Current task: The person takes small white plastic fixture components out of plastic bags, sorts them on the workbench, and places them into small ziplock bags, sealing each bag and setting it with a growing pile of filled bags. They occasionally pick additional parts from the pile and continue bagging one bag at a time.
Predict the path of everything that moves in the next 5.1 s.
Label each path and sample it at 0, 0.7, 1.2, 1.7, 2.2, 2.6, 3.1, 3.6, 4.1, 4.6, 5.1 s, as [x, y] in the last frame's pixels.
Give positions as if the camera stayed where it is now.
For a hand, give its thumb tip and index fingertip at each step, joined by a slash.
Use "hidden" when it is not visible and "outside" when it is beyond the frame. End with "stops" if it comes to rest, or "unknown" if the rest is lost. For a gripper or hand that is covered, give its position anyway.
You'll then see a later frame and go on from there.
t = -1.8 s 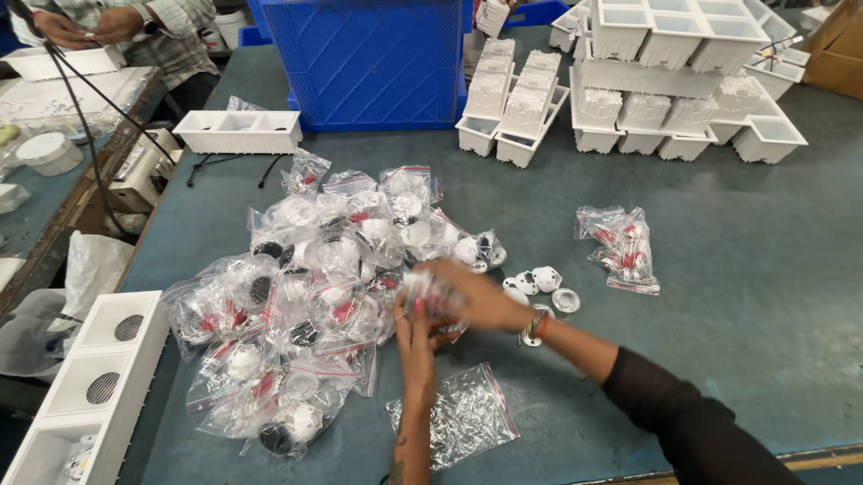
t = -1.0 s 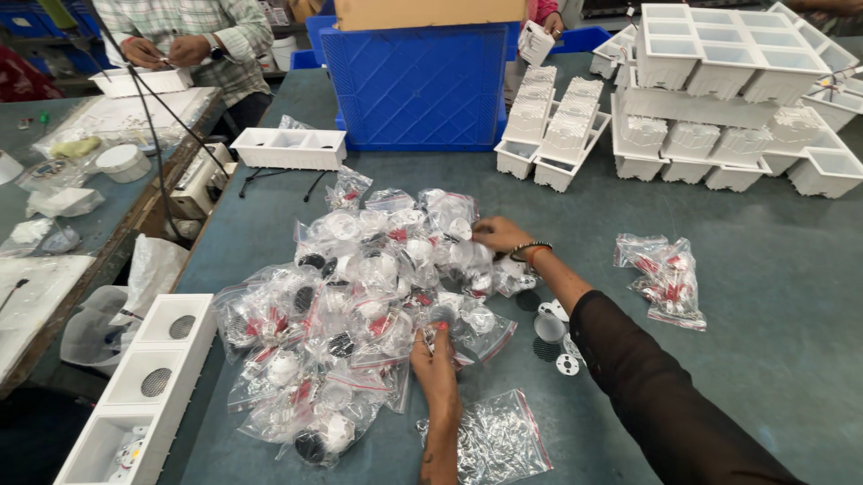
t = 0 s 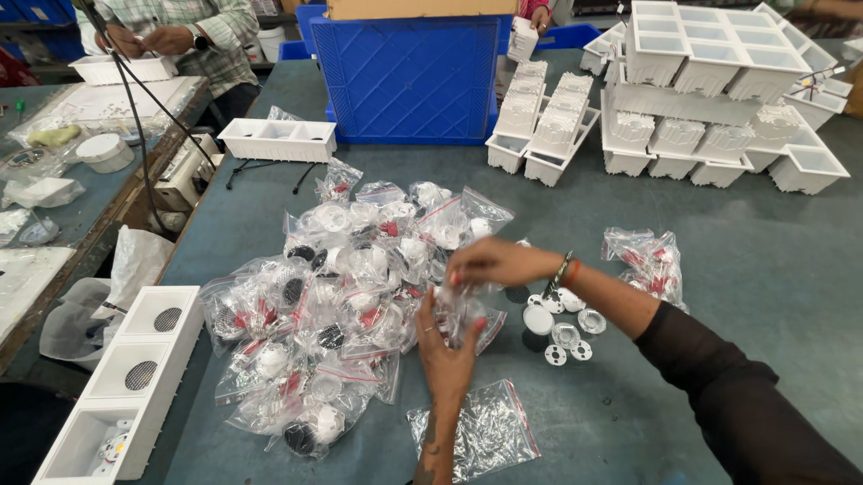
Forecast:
ziplock bag of red and metal clips: [450, 327] [406, 349] [420, 346] [423, 343] [423, 349] [428, 341] [454, 330] [452, 332] [447, 326] [442, 325] [440, 332]
ziplock bag of red and metal clips: [456, 304] [410, 337] [423, 340] [427, 337] [428, 344] [432, 338] [471, 335] [470, 337] [462, 335] [461, 335] [453, 344]
ziplock bag of red and metal clips: hidden hidden hidden hidden [455, 245] [448, 233] [440, 218] [432, 203] [454, 264] [459, 303] [448, 307]
ziplock bag of red and metal clips: [390, 228] [390, 228] [390, 228] [390, 228] [390, 228] [390, 228] [390, 228] [401, 234] [411, 239] [419, 244] [498, 223]
ziplock bag of white round parts: [475, 221] [475, 221] [475, 221] [475, 230] [514, 207] stops
ziplock bag of white and black discs: hidden hidden hidden [433, 235] [433, 235] [430, 239] [430, 245] [451, 239] stops
left hand: [467, 316]/[435, 299] [385, 328]/[403, 311] [403, 319]/[415, 317] [408, 320]/[418, 319] [408, 323]/[418, 321] [413, 317]/[423, 318] [468, 315]/[459, 316] [466, 315]/[460, 322] [459, 317]/[418, 289] [457, 316]/[440, 301] [450, 326]/[444, 318]
right hand: [462, 267]/[457, 271] [452, 281]/[446, 272] [435, 281]/[410, 267] [491, 219]/[479, 212] [527, 184]/[524, 170] [445, 252]/[428, 213] [407, 236]/[412, 215] [429, 214]/[432, 209] [454, 257]/[435, 235] [418, 231]/[415, 213] [494, 211]/[496, 203]

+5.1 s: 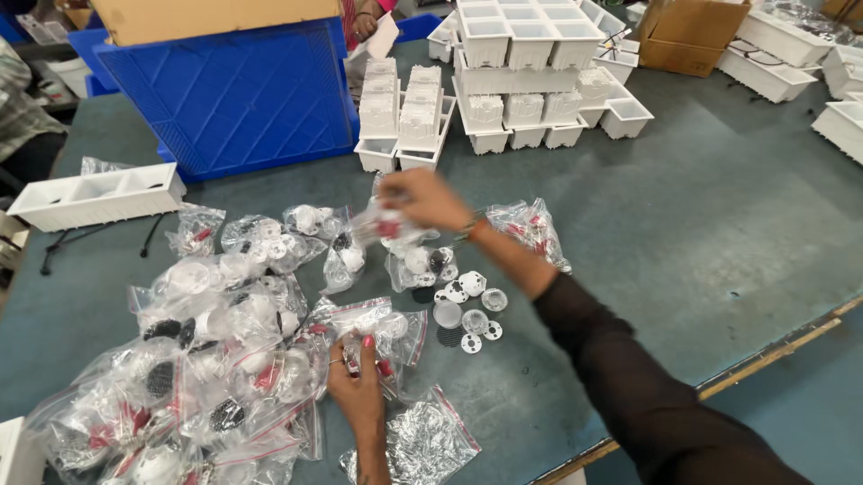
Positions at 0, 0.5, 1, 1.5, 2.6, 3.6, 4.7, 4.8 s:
ziplock bag of red and metal clips: [355, 354] [348, 358] [469, 239] [485, 230] stops
ziplock bag of red and metal clips: [375, 358] [365, 365] [477, 253] [484, 247] hidden hidden hidden hidden
ziplock bag of red and metal clips: [359, 323] [349, 330] [464, 220] [472, 220] hidden hidden hidden hidden
ziplock bag of red and metal clips: [386, 226] [488, 226] hidden hidden hidden hidden hidden hidden
ziplock bag of white round parts: hidden hidden hidden hidden [314, 343] [353, 351] stops
ziplock bag of red and metal clips: hidden hidden hidden hidden [352, 301] [383, 270] [468, 442] [472, 434]
ziplock bag of red and metal clips: hidden hidden hidden hidden [311, 396] [319, 371] [461, 403] [466, 395]
left hand: [368, 341]/[360, 334] [351, 346]/[347, 339] [457, 243]/[436, 230] [417, 276]/[410, 257] [330, 408]/[305, 399] [337, 402]/[310, 399] [445, 383]/[444, 391] [449, 381]/[449, 385]
right hand: [381, 214]/[380, 206] [521, 230]/[512, 211] [530, 233]/[527, 214] [531, 233]/[535, 208] [345, 282]/[331, 280] [385, 253]/[373, 238] [465, 431]/[441, 397] [465, 415]/[447, 394]

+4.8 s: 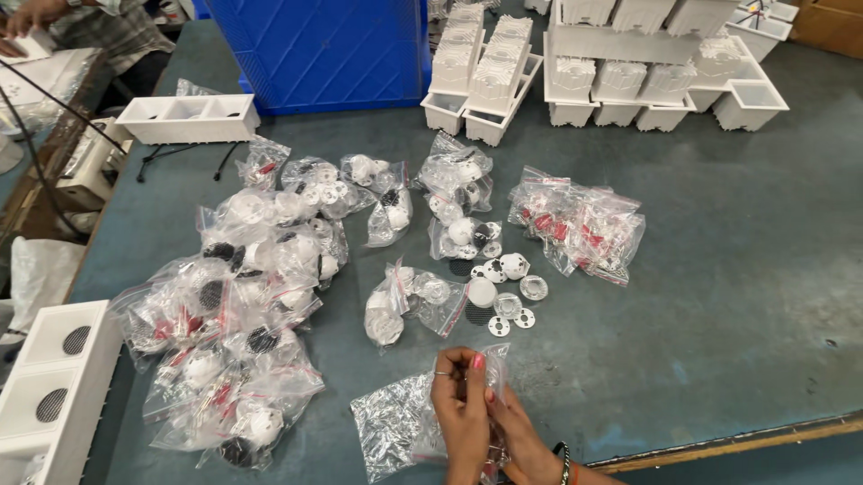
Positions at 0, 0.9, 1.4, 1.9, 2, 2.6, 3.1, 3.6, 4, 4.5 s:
ziplock bag of red and metal clips: [488, 418] [631, 205] [612, 234] [612, 234] [612, 234] hidden hidden hidden hidden hidden
ziplock bag of red and metal clips: [491, 377] [625, 195] hidden hidden hidden hidden hidden hidden hidden hidden
ziplock bag of white round parts: hidden hidden hidden hidden hidden hidden [326, 245] [289, 249] [384, 228] hidden
left hand: [475, 361]/[475, 364] [420, 412]/[414, 396] [289, 417]/[269, 407] [308, 399]/[277, 386] [311, 398]/[279, 387] [316, 402]/[288, 389] [316, 399]/[290, 387] stops
right hand: [486, 396]/[473, 371] [615, 219]/[626, 205] [564, 212]/[561, 178] [325, 287]/[286, 267] [353, 267]/[321, 253] [333, 267]/[310, 255] [378, 224]/[376, 211] [327, 242]/[307, 248] [393, 199]/[394, 194] [353, 254]/[315, 244]

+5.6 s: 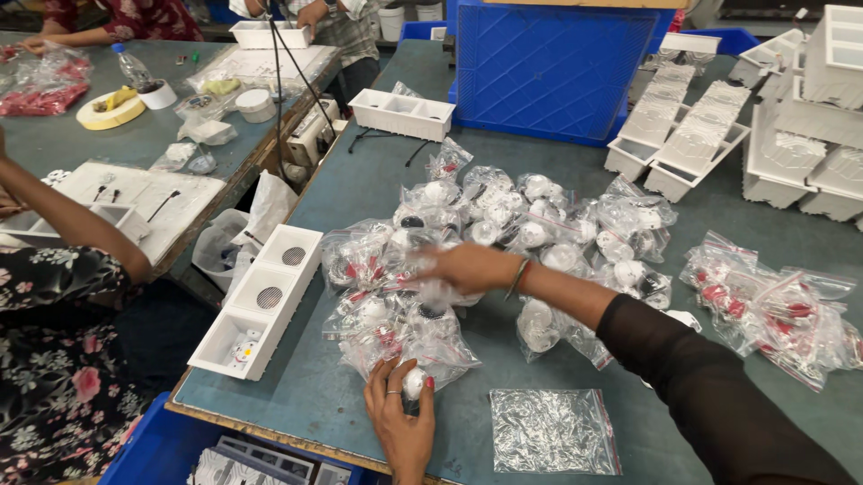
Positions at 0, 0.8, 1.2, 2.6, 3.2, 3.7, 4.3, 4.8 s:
bunch of ziplock bags with red clips: [418, 276] [415, 284] [448, 248] [538, 147] [384, 263] [455, 228] [432, 263] [431, 261]
bunch of ziplock bags with red clips: [379, 337] [379, 337] [379, 337] [362, 358] [388, 351] [346, 323] [396, 342] [358, 351]
left hand: [428, 384]/[411, 364] [432, 382]/[416, 361] [398, 384]/[363, 377] [353, 359]/[352, 365] [390, 344]/[385, 345] [324, 327]/[326, 315] [406, 345]/[381, 330] [366, 351]/[348, 340]
right hand: [459, 280]/[414, 276] [444, 291]/[402, 282] [468, 250]/[447, 241] [510, 141]/[513, 135] [388, 269]/[382, 255] [441, 241]/[445, 245] [456, 278]/[430, 272] [448, 274]/[446, 270]

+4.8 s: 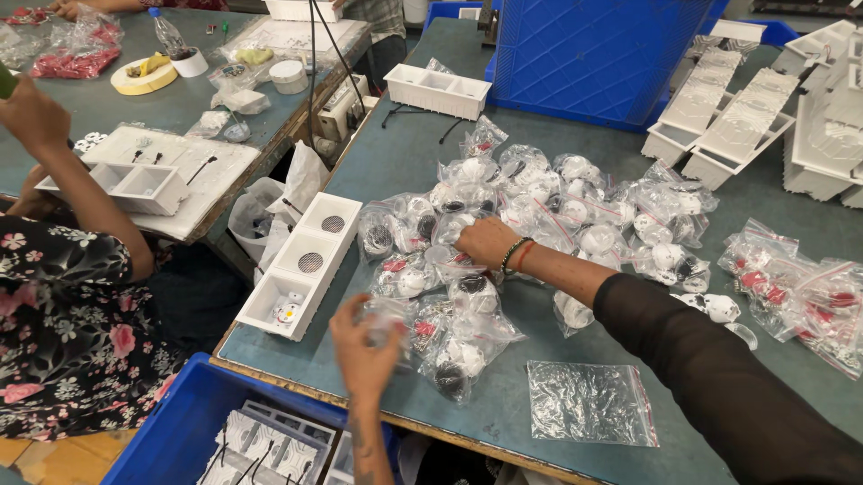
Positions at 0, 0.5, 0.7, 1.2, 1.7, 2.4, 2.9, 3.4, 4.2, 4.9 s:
bunch of ziplock bags with red clips: [456, 242] [499, 221] [544, 177] [793, 177] outside [853, 288] [824, 271] stops
bunch of ziplock bags with red clips: [388, 323] [431, 321] [431, 327] [354, 303] [701, 243] [699, 276] [737, 255] hidden hidden hidden
ziplock bag of red and metal clips: [394, 275] [394, 275] [394, 275] [394, 275] [394, 275] [394, 275] [394, 275] [396, 279] [379, 293] [385, 309]
left hand: [395, 325]/[377, 313] [451, 331]/[439, 296] [438, 333]/[429, 306] [371, 307]/[355, 303] [740, 240]/[721, 233] [693, 236]/[685, 236] [632, 267]/[638, 259] [396, 274]/[381, 267] [375, 283]/[373, 286] [379, 301]/[376, 310]
right hand: [473, 255]/[471, 251] [490, 220]/[495, 205] [521, 187]/[522, 178] [747, 177]/[747, 163] outside/[862, 225] [833, 303]/[848, 252] [717, 308]/[708, 277] [667, 271]/[660, 247] [428, 263]/[425, 256] [474, 131]/[495, 99]

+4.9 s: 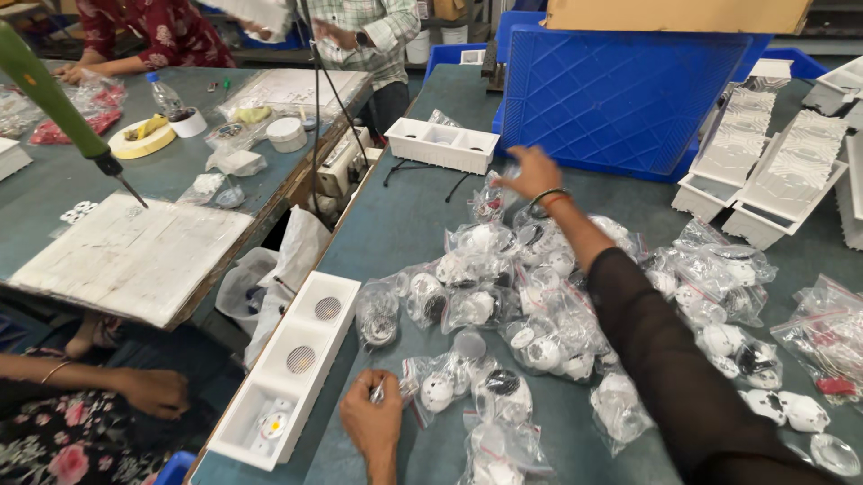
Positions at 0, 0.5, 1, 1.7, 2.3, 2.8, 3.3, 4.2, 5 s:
ziplock bag of red and metal clips: [391, 391] [386, 395] [386, 388] [387, 389] [379, 393] [369, 387] [350, 386] [805, 394] [840, 368]
ziplock bag of red and metal clips: [492, 199] [486, 194] [501, 287] [478, 224] [506, 270] [556, 268] outside hidden hidden
left hand: [385, 375]/[381, 384] [379, 384]/[378, 389] [378, 378]/[376, 385] [382, 378]/[379, 386] [376, 376]/[373, 382] [364, 373]/[361, 374] [351, 362]/[346, 367] [760, 363]/[753, 349] [596, 371]/[594, 348]
right hand: [483, 181]/[504, 146] [473, 181]/[473, 169] [499, 292]/[471, 284] [476, 232]/[465, 209] [503, 286]/[501, 258] [553, 285]/[543, 261] [847, 335]/outside [802, 433]/[840, 372] [753, 384]/[758, 368]

